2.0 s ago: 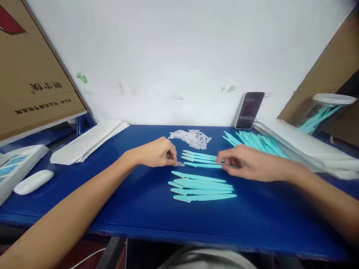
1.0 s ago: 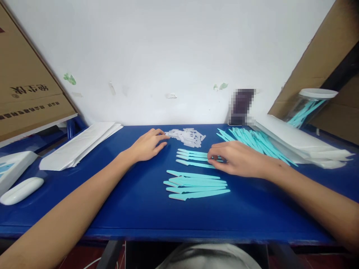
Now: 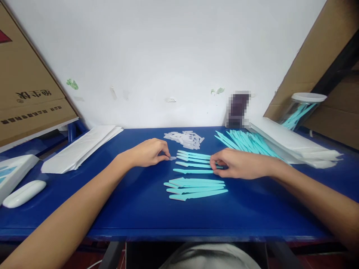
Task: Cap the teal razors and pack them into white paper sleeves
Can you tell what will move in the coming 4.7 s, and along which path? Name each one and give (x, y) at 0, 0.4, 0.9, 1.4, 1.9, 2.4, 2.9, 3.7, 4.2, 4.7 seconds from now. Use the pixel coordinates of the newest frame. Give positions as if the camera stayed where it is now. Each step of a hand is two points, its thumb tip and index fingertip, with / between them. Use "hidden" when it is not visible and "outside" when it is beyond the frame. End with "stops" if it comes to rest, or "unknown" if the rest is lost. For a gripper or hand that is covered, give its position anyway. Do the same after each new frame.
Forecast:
teal razor: (197, 181) (197, 181) (197, 181) (197, 181) (197, 181) (197, 181) (195, 180) (195, 168) stops
clear razor cap: (173, 158) (173, 170) (177, 165) (178, 166) (182, 167) (181, 166) (181, 165) hidden hidden hidden
left hand: (169, 159)/(170, 161) (171, 172)/(168, 172) (176, 169)/(176, 165) (176, 167)/(175, 168) (183, 170)/(180, 171) (179, 152)/(174, 157) (170, 148)/(172, 143) (168, 146)/(173, 144) (167, 150)/(168, 151) (163, 153)/(165, 155)
right hand: (218, 175)/(219, 176) (225, 176)/(223, 175) (219, 172)/(222, 172) (219, 170)/(223, 170) (212, 170)/(217, 172) (210, 165)/(210, 165) (207, 181)/(209, 181) (208, 167)/(211, 170) (218, 173)/(225, 175) (216, 173)/(218, 176)

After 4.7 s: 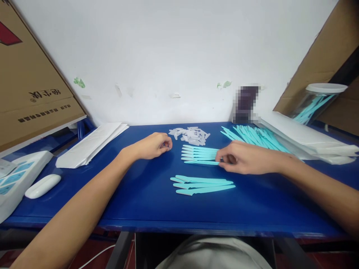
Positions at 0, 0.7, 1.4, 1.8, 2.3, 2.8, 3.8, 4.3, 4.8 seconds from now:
teal razor: (201, 179) (201, 179) (201, 179) (201, 179) (201, 179) (199, 179) (201, 163) (203, 166) (203, 166)
clear razor cap: (170, 148) (179, 165) (182, 162) (187, 164) (187, 163) (187, 163) hidden hidden hidden
left hand: (168, 148)/(170, 151) (181, 164)/(178, 166) (175, 164)/(176, 167) (183, 165)/(183, 169) (174, 141)/(177, 139) (173, 144)/(178, 139) (170, 166)/(171, 169) (180, 168)/(178, 170) (179, 168)/(178, 170)
right hand: (223, 168)/(224, 171) (218, 157)/(219, 163) (218, 155)/(214, 159) (217, 161)/(215, 165) (212, 163)/(215, 163) (212, 182)/(212, 180) (223, 168)/(225, 170) stops

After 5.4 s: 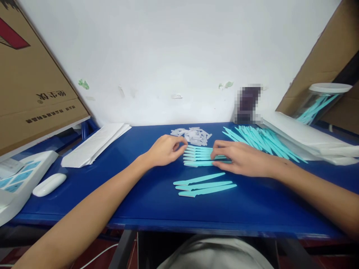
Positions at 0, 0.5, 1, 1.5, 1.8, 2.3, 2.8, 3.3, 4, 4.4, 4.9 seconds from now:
teal razor: (199, 179) (198, 179) (201, 175) (204, 172) (206, 170) (205, 169) (205, 170) (205, 167) (202, 171) stops
teal razor: (204, 185) (204, 185) (204, 185) (204, 185) (204, 185) (204, 185) (204, 185) (204, 185) (204, 185) (202, 186) (204, 175)
clear razor cap: hidden hidden hidden (176, 145) (173, 150) (181, 174) (181, 171) (190, 168) (188, 178) (188, 178) hidden
clear razor cap: hidden hidden hidden hidden hidden hidden hidden hidden (172, 139) (169, 148) (177, 178)
left hand: (186, 148)/(186, 148) (178, 145)/(186, 138) (176, 145)/(179, 145) (172, 146)/(180, 147) (170, 153)/(174, 150) (180, 178)/(175, 176) (179, 176)/(173, 173) (192, 173)/(182, 173) (169, 140)/(174, 140) (167, 150)/(166, 151) (173, 182)/(170, 180)
right hand: (215, 163)/(214, 164) (215, 180)/(216, 179) (220, 176)/(223, 177) (226, 176)/(229, 176) (231, 174)/(235, 175) (229, 173)/(231, 174) (229, 171)/(229, 174) (226, 170)/(228, 174) (219, 178)/(223, 178) (219, 185)/(223, 187) (227, 178)/(229, 180)

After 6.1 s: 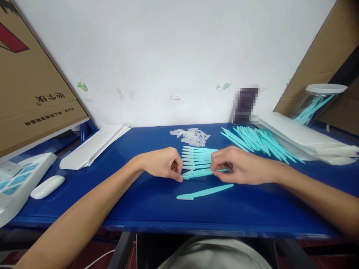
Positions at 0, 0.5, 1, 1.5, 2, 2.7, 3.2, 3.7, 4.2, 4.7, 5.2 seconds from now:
teal razor: (205, 192) (205, 192) (206, 195) (200, 180) (199, 179) (201, 155) (199, 152) (200, 153) hidden hidden hidden
clear razor cap: hidden hidden (171, 145) (171, 153) (164, 167) (178, 154) (181, 153) (183, 153) hidden hidden hidden
left hand: (185, 183)/(176, 181) (178, 143)/(181, 141) (169, 145)/(166, 148) (167, 155)/(170, 154) (158, 169)/(162, 169) (168, 157)/(172, 158) (177, 156)/(177, 157) (182, 156)/(181, 156) (194, 166)/(194, 152) (190, 188)/(196, 150) (195, 172)/(200, 164)
right hand: (218, 176)/(219, 180) (215, 186)/(214, 181) (220, 195)/(223, 190) (215, 185)/(221, 183) (217, 181)/(226, 181) (213, 153)/(213, 156) (215, 149)/(214, 152) (214, 151)/(213, 154) (211, 174)/(204, 149) (212, 177)/(208, 155) (216, 170)/(215, 165)

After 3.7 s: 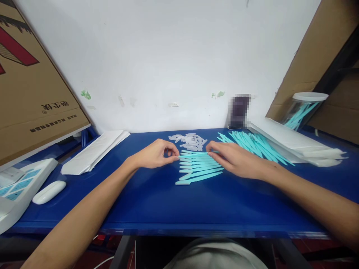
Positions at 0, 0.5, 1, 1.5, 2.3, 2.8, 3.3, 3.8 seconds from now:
bunch of capped teal razors: (200, 167) (200, 166) (200, 167) (201, 167) (198, 163) (216, 140) (207, 156) (189, 156)
white paper sleeve: (94, 151) (94, 151) (94, 151) (94, 151) (94, 151) (96, 153) (113, 116) (151, 140)
left hand: (180, 160)/(179, 161) (191, 170)/(191, 157) (188, 191)/(193, 154) (192, 175)/(197, 167) (153, 133)/(150, 120) (122, 141)/(102, 134) (102, 96)/(106, 95) (135, 123)/(142, 122)
right hand: (210, 155)/(209, 158) (207, 177)/(201, 154) (208, 180)/(205, 159) (212, 173)/(212, 169) (201, 167)/(201, 167) (199, 151)/(209, 157) (195, 165)/(204, 167) (195, 160)/(195, 160)

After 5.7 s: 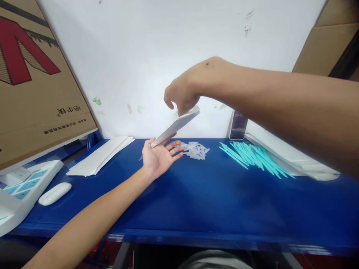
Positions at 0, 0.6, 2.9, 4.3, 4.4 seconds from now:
white paper sleeve: (173, 130) (175, 129) (285, 145) stops
left hand: (157, 138)/(175, 134) (161, 141)/(174, 137) (195, 162)/(199, 166) (169, 152)/(167, 156) (170, 152)/(168, 156)
right hand: (162, 90)/(177, 93) (177, 110)/(178, 115) (296, 130)/(296, 137) (231, 153)/(237, 154) (233, 155)/(238, 155)

